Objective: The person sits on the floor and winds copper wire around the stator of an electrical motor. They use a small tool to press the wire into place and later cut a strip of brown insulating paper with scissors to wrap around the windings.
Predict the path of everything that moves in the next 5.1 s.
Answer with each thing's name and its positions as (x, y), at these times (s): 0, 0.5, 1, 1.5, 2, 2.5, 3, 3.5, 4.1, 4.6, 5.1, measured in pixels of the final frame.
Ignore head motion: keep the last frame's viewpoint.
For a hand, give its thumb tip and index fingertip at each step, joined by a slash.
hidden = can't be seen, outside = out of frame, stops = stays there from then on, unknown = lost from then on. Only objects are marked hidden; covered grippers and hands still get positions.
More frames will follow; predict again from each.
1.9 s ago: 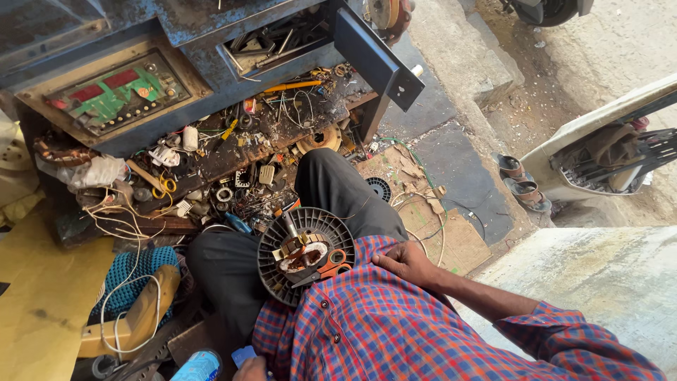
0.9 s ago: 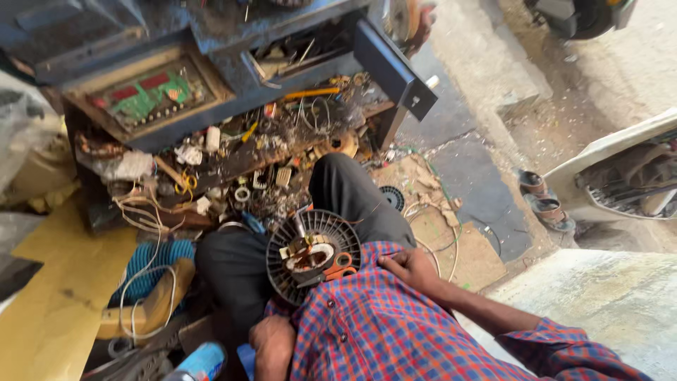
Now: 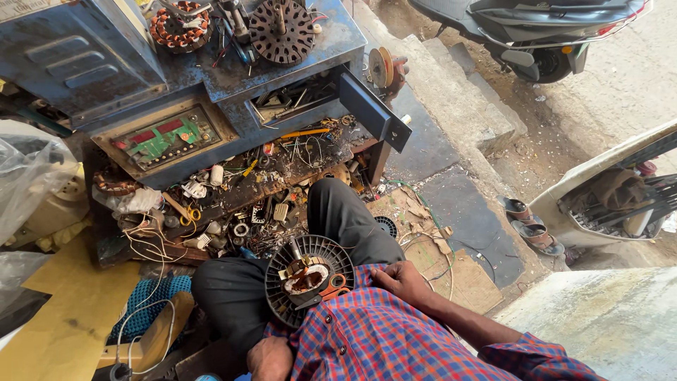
motor stator with copper windings: (304, 275) (304, 275) (299, 273) (289, 268) (288, 277) (289, 274) (290, 278) stops
thin copper wire: hidden hidden hidden hidden hidden hidden (298, 262) (292, 255) hidden hidden (349, 224)
left hand: (281, 343)/(284, 345) (283, 347)/(286, 348) (282, 355)/(285, 356) (258, 316)/(255, 315) (284, 289)/(264, 277) (279, 283)/(270, 266) (256, 275)/(241, 264) (274, 261)/(269, 264) (269, 276)/(268, 273) (270, 295)/(261, 291) (292, 288)/(266, 266)
right hand: (373, 274)/(377, 285) (294, 228)/(297, 223) (269, 258)/(276, 252) (281, 233)/(274, 226) (292, 265)/(281, 266) (294, 266)/(289, 264) (301, 249)/(301, 242) unknown

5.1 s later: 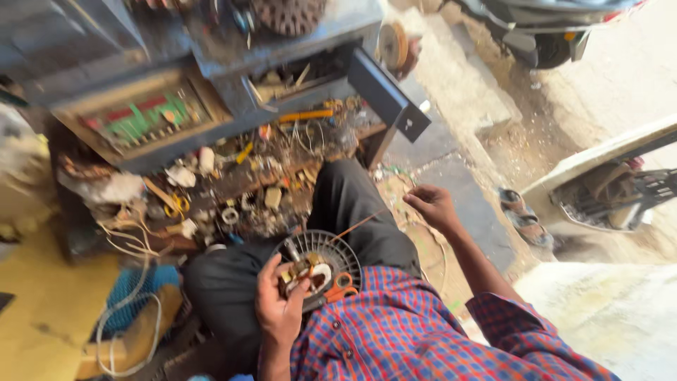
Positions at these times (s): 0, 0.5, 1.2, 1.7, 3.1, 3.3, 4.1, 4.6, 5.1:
thin copper wire: (362, 222) (348, 226) stops
left hand: (304, 284)/(279, 259) (315, 292)/(294, 261) (313, 287)/(293, 260) (315, 289)/(290, 260) (312, 286)/(293, 265) (314, 294)/(299, 274) (302, 292)/(302, 285) (300, 295)/(300, 285) (305, 287)/(281, 263)
right hand: (411, 195)/(413, 197) (446, 125)/(454, 87) (333, 279)/(323, 259) (338, 248)/(331, 225) (321, 280)/(317, 268) (318, 285)/(312, 271) (310, 290)/(307, 271) (308, 287)/(301, 272) (309, 284)/(301, 270)

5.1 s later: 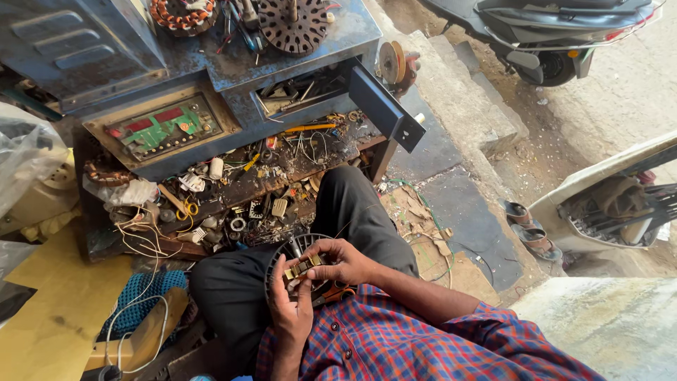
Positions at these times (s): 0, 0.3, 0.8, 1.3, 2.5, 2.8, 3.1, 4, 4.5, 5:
motor stator with copper windings: (303, 268) (303, 268) (304, 267) (303, 265) (305, 270) (305, 271) (308, 269) (309, 266) (311, 267) (316, 263)
left hand: (308, 277)/(284, 255) (310, 280)/(284, 259) (300, 290)/(278, 259) (303, 286)/(286, 260) (302, 282)/(285, 263) (305, 286)/(286, 267) (307, 284)/(287, 266) (306, 281)/(287, 266) (306, 277)/(287, 266) (309, 276)/(291, 264)

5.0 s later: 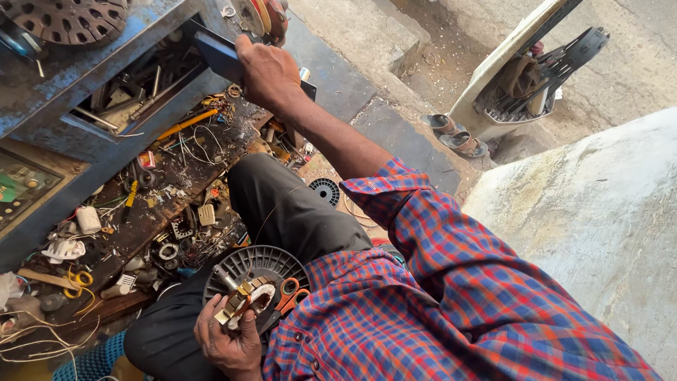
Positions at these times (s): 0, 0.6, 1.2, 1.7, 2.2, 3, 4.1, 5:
motor stator with copper windings: (244, 301) (247, 298) (247, 298) (242, 314) (171, 347) stops
thin copper wire: (274, 208) (274, 208) (274, 208) (274, 208) (249, 224) (251, 254) (248, 253) (272, 269)
left hand: (250, 307)/(228, 301) (251, 306)/(230, 303) (246, 306)/(224, 302) (261, 312)/(236, 308) (224, 329)/(189, 323) (213, 309)/(206, 301) (211, 324)/(207, 328) (204, 303)/(200, 314)
right hand: (249, 72)/(250, 54) (251, 71)/(248, 55) (243, 59)/(244, 47) unknown

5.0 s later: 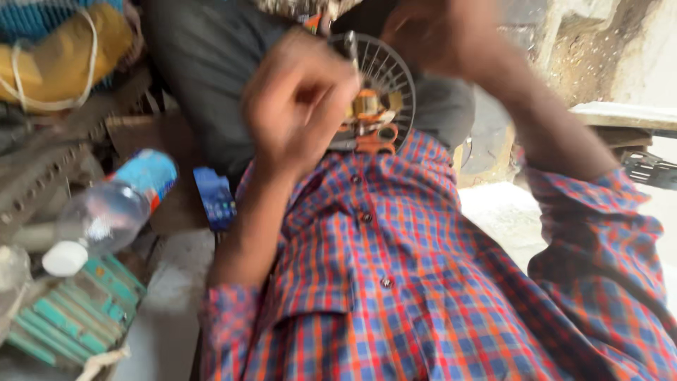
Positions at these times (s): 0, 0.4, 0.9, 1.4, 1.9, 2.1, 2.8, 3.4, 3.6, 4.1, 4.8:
motor stator with copper windings: (367, 107) (367, 107) (360, 117) (383, 109) stops
thin copper wire: (371, 116) (374, 135) (368, 108) (363, 80) (361, 79) (360, 78) (364, 79) (369, 102) stops
left hand: (363, 86)/(347, 90) (380, 155)/(381, 146) (373, 82)/(363, 77) (345, 103)/(336, 109) (362, 140)/(360, 132) (351, 103)/(343, 108) (353, 109)/(343, 110) (371, 140)/(370, 138) (362, 63)/(354, 68) (380, 144)/(381, 130) (369, 73)/(354, 67)
right hand: (395, 38)/(392, 36) (405, 147)/(390, 135) (407, 134)/(397, 133) (376, 56)/(376, 51) (381, 142)/(379, 134) (369, 63)/(372, 54) (384, 55)/(387, 50) (395, 84)/(386, 77) (385, 53)/(390, 48) (367, 86)/(363, 82) (402, 141)/(396, 134)

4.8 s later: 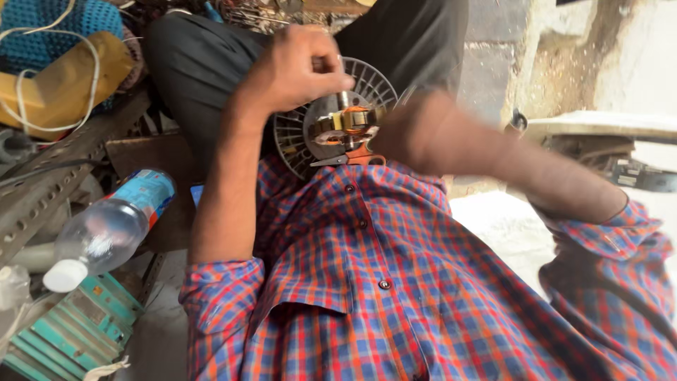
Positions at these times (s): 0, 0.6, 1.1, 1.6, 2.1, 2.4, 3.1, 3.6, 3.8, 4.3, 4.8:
motor stator with copper windings: (347, 123) (347, 123) (347, 123) (347, 123) (347, 123) (358, 120) (348, 117) (363, 111) (353, 115) (368, 112) (368, 112)
thin copper wire: (352, 105) (353, 106) (371, 135) (367, 113) (362, 91) (360, 89) (355, 84) (352, 80) (353, 84) (357, 95) (355, 104)
left hand: (352, 79)/(337, 74) (351, 138)/(343, 137) (365, 83)/(359, 75) (371, 73)/(348, 70) (354, 130)/(347, 131) (384, 89)/(373, 80) (367, 84)/(358, 73) (329, 104)/(324, 107) (375, 82)/(361, 69) (349, 128)/(346, 128) (382, 142)/(376, 131)
right hand: (387, 144)/(381, 138) (355, 83)/(359, 73) (392, 170)/(389, 171) (384, 61)/(388, 52) (372, 76)/(367, 69) (401, 120)/(395, 117) (401, 112)/(395, 106) (372, 54)/(372, 50) (388, 91)/(398, 82) (358, 68)/(358, 60) (384, 100)/(368, 97)

